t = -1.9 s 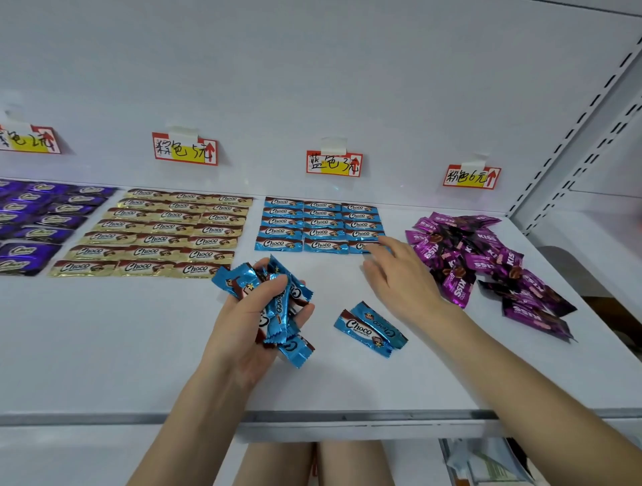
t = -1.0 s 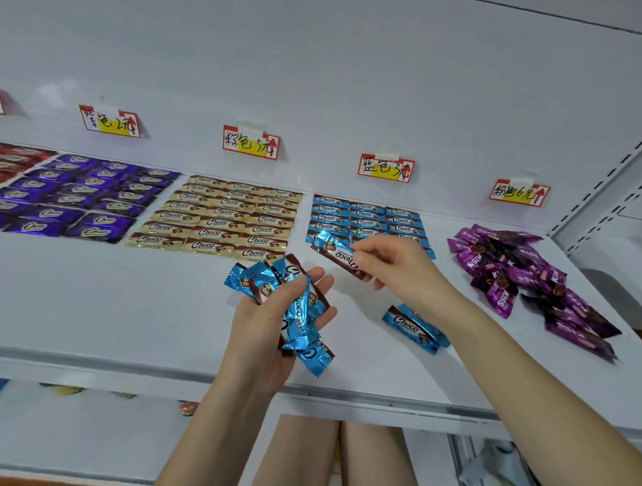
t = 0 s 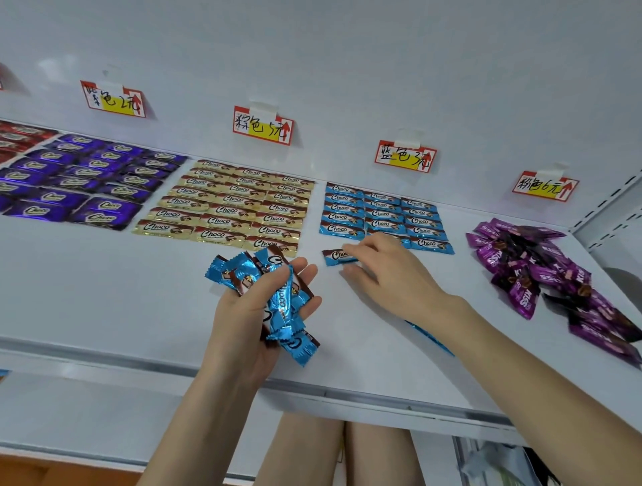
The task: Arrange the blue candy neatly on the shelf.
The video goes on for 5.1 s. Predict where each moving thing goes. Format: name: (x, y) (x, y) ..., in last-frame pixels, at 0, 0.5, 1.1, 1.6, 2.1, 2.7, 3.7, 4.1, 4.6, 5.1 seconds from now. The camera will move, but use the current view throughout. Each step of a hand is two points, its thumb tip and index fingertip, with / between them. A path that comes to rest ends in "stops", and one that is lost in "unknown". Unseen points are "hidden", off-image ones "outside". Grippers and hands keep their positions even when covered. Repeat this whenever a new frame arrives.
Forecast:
bunch of blue candy packets: (273, 298) (278, 294) (277, 294) (314, 303) (332, 290) (328, 294) (307, 294) stops
blue Choco candy packet: (344, 256) (338, 243) stops
blue Choco candy packet: hidden hidden hidden (341, 268) (401, 260) (392, 252) stops
left hand: (288, 262)/(287, 249) (291, 260)/(288, 247) (292, 263)/(283, 251) (337, 273)/(342, 256) (350, 264)/(351, 253) (347, 267)/(347, 258) (323, 267)/(321, 258) stops
right hand: (342, 262)/(338, 245) (330, 256)/(331, 249) (329, 256)/(332, 242) (342, 262)/(336, 258) (402, 250)/(394, 249) (386, 262)/(380, 251) (339, 259)/(338, 247) (363, 246)/(358, 232) (385, 251)/(382, 244) (384, 251)/(381, 240)

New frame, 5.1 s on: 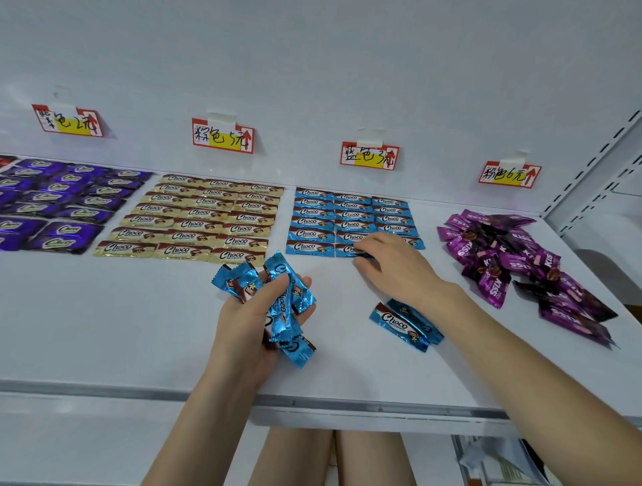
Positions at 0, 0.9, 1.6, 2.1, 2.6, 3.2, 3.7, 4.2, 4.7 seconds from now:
bunch of blue candy packets: (273, 303) (310, 308) (323, 293) (317, 291) (317, 295) (321, 294) (315, 292) (314, 304) (306, 305)
blue Choco candy packet: hidden (372, 259) (406, 258) (416, 266) (406, 255) stops
left hand: (288, 273)/(288, 265) (330, 269)/(331, 262) (343, 259)/(342, 256) (332, 254)/(331, 257) (330, 253)/(324, 256) (327, 259)/(325, 257) (334, 256)/(334, 240) (338, 269)/(334, 247) (329, 271)/(320, 254)
right hand: (353, 252)/(351, 241) (365, 262)/(359, 256) (411, 261)/(406, 239) (408, 274)/(398, 265) (396, 261)/(386, 254) (395, 262)/(386, 250) (348, 299)/(348, 286) (370, 271)/(355, 278) (354, 303)/(353, 279)

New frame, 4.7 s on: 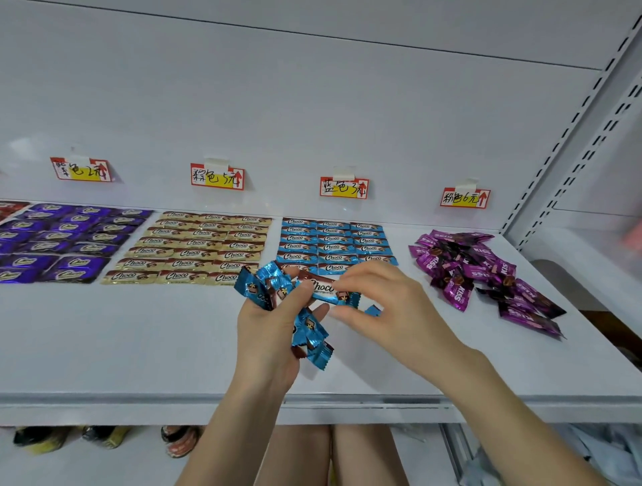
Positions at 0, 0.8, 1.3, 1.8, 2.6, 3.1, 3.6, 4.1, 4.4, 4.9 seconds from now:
bunch of blue candy packets: (291, 310) (227, 326) (227, 326) (228, 321) (233, 308) (278, 311) (286, 309) (300, 316) (289, 304) (275, 311)
blue Choco candy packet: (330, 289) (294, 291) (293, 281) stops
blue Choco candy packet: hidden hidden hidden hidden (313, 295) (329, 296) (350, 275) (338, 305) (336, 297) (345, 287)
left hand: (309, 280)/(302, 267) (222, 285)/(229, 292) (223, 286)/(229, 292) (219, 280)/(227, 285) (246, 285)/(233, 275) (297, 286)/(295, 277) (303, 286)/(301, 286) (329, 316)/(320, 298) (314, 291)/(309, 282) (276, 284)/(282, 282)
right hand: (331, 305)/(329, 286) (289, 302)/(287, 293) (286, 292)/(285, 281) (290, 285)/(283, 278) (327, 286)/(327, 276) (342, 292)/(339, 278) (355, 275)/(344, 282) (353, 290)/(334, 271) (346, 298)/(339, 288) (345, 285)/(339, 282)

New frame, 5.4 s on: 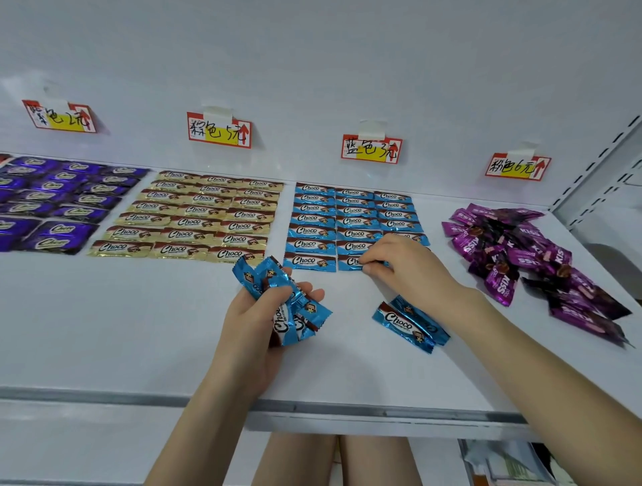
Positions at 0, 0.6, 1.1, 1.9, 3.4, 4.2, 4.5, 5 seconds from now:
bunch of blue candy packets: (284, 300) (271, 301) (271, 300) (269, 301) (353, 313) (312, 296) stops
blue Choco candy packet: hidden hidden hidden hidden (398, 306) (427, 280) (416, 265) (413, 265)
left hand: (290, 282)/(291, 267) (279, 280)/(274, 267) (278, 278)/(273, 265) (276, 279)/(271, 267) (375, 302)/(375, 278) (325, 277)/(320, 267) stops
right hand: (361, 260)/(354, 258) (352, 239)/(348, 244) (345, 246)/(342, 241) (348, 249)/(341, 244) (387, 307)/(374, 260) (428, 280)/(418, 277) (413, 264)/(403, 261) (409, 263)/(400, 255)

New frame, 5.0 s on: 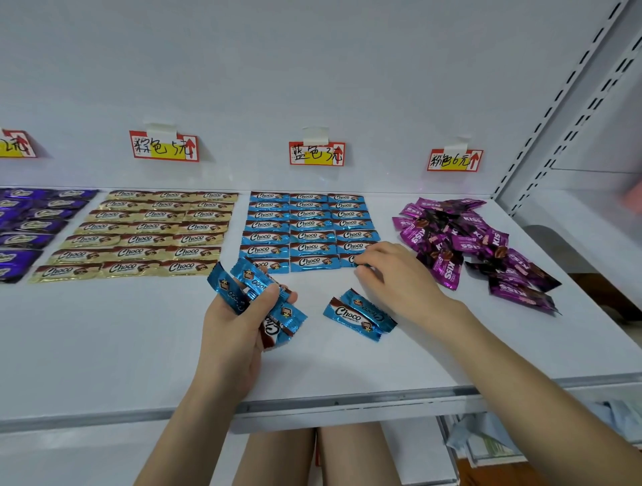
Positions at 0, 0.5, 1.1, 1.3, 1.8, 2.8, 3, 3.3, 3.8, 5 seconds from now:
bunch of blue candy packets: (259, 299) (255, 301) (218, 342) (202, 339) (199, 346) (151, 334) (152, 334) (153, 334) (153, 333) (253, 315)
blue Choco candy packet: hidden hidden (250, 293) (229, 314) (231, 300) (253, 287) (253, 286) (254, 284) stops
blue Choco candy packet: hidden hidden hidden hidden hidden (185, 316) (186, 315) (188, 315) (189, 312) (313, 291)
left hand: (271, 281)/(262, 272) (262, 284)/(257, 273) (225, 313)/(234, 292) (212, 306)/(211, 288) (223, 317)/(210, 297) (161, 310)/(142, 291) (164, 311)/(145, 291) (162, 312)/(145, 291) (169, 308)/(145, 292) (288, 294)/(279, 282)
right hand: (358, 259)/(352, 252) (360, 251)/(352, 242) (269, 297)/(264, 297) (256, 324)/(250, 314) (252, 288)/(253, 277) (240, 311)/(245, 287) (238, 308)/(244, 282) (239, 307)/(245, 278) (240, 299)/(242, 275) (317, 275)/(313, 288)

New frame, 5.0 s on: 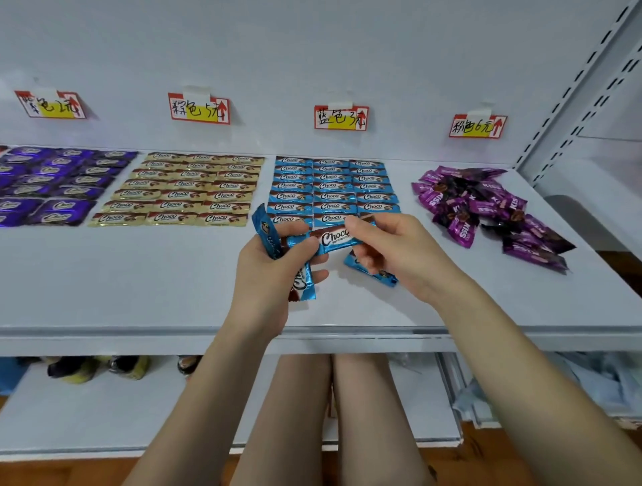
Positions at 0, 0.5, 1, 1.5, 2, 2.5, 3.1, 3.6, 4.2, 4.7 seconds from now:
bunch of blue candy packets: (284, 253) (274, 247) (244, 243) (245, 242) (247, 227) (339, 212) (328, 221) (302, 225) (299, 222) (297, 215)
blue Choco candy packet: (336, 238) (358, 220) (338, 236) (336, 234) hidden hidden (342, 234) stops
blue Choco candy packet: hidden hidden (267, 253) (270, 252) (302, 242) (378, 230) (410, 218) (395, 240) (386, 232) (387, 233)
left hand: (314, 237)/(307, 226) (291, 227)/(288, 216) (259, 224)/(251, 209) (262, 222)/(251, 206) (288, 219)/(286, 205) (360, 214)/(379, 202) (351, 219)/(357, 228) (320, 220)/(330, 232) (317, 214)/(321, 226) (307, 207)/(322, 227)
right hand: (341, 220)/(337, 233) (346, 222)/(342, 211) (333, 237)/(329, 234) (333, 230)/(327, 230) (317, 238)/(314, 234) (378, 223)/(394, 198) (413, 213)/(416, 202) (399, 232)/(398, 225) (385, 236)/(380, 231) (385, 233)/(379, 236)

